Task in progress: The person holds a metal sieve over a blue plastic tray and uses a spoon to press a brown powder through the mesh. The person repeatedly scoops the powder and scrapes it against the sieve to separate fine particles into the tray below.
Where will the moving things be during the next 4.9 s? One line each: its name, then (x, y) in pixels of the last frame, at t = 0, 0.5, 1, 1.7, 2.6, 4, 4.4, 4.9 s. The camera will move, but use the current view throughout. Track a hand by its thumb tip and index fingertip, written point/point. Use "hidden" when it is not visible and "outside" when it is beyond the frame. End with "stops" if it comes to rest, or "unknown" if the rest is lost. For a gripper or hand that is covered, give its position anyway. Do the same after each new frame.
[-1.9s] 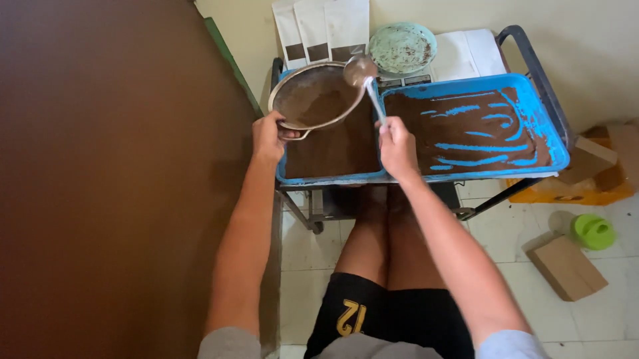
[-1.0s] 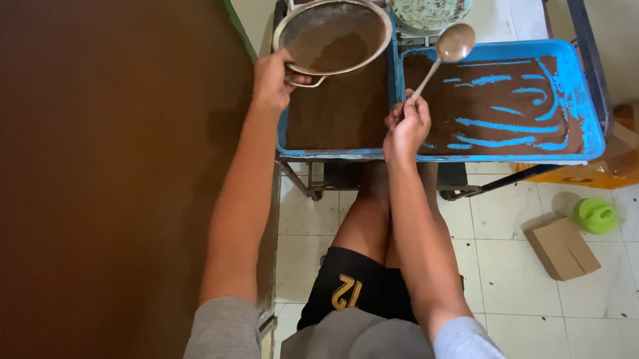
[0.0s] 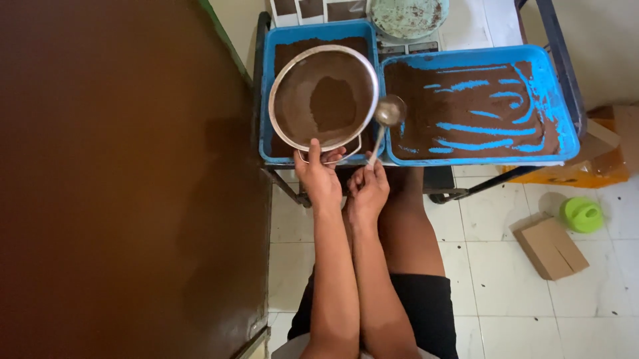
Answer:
round metal sieve: (323, 99) (332, 96) (327, 91) (331, 90) (323, 84) stops
large metal spoon: (383, 128) (386, 125) (375, 125) (382, 128) (359, 155) (359, 147) (355, 151) (352, 153)
left hand: (313, 139)/(306, 135) (320, 138)/(313, 135) (316, 136)/(310, 131) (317, 138)/(310, 133) (310, 132)/(302, 127) (307, 127)/(297, 121) stops
right hand: (367, 166)/(367, 153) (368, 165)/(366, 156) (363, 165)/(364, 153) (360, 168)/(361, 160) (355, 168)/(355, 157) (358, 162)/(357, 154) (352, 162)/(350, 155) (350, 162)/(347, 154)

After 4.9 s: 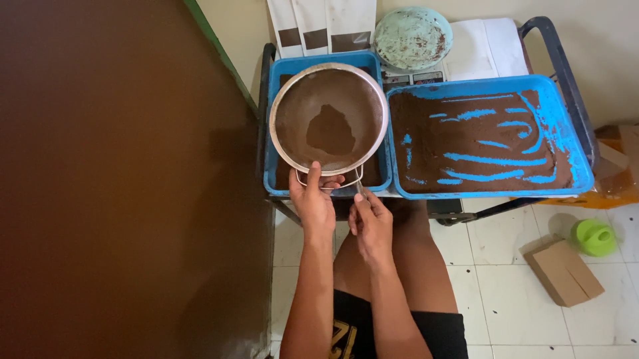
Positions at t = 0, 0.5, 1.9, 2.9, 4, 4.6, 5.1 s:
round metal sieve: (329, 120) (331, 119) (312, 115) (321, 116) (332, 113) stops
large metal spoon: (359, 185) (356, 185) (394, 147) (395, 156) (398, 156) (385, 149) (406, 162)
left hand: (316, 164)/(305, 155) (317, 163)/(307, 154) (298, 164)/(288, 156) (309, 166)/(297, 157) (318, 159)/(308, 150) (321, 158)/(306, 148) (323, 156)/(310, 146)
right hand: (357, 195)/(354, 187) (357, 197)/(352, 190) (392, 193)/(387, 185) (375, 195)/(374, 181) (374, 194)/(373, 180) (363, 199)/(363, 184) (372, 197)/(373, 182)

